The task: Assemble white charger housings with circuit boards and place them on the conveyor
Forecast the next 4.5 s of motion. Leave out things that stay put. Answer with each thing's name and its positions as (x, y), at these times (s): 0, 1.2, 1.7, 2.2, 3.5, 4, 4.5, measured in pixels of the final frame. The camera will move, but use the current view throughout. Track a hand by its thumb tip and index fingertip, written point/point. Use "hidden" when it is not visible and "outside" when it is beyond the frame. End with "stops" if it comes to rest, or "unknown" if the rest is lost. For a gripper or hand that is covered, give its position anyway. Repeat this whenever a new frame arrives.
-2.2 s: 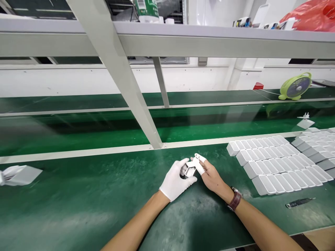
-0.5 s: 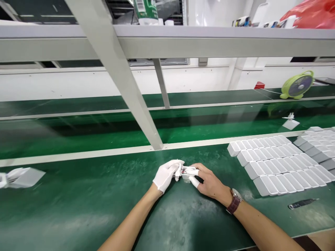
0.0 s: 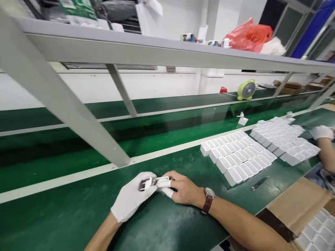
left hand: (156, 184)/(154, 178) (156, 191)/(162, 174) unknown

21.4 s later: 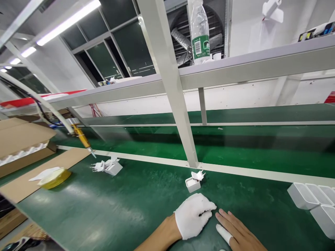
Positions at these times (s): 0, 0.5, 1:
white charger housing with wired plug: (194, 183) (195, 182) (181, 172)
left hand: (209, 211)/(214, 211) (199, 195)/(199, 183) (187, 175)/(184, 177)
right hand: (224, 245)/(222, 242) (225, 248)/(219, 234) (225, 250)/(217, 229)

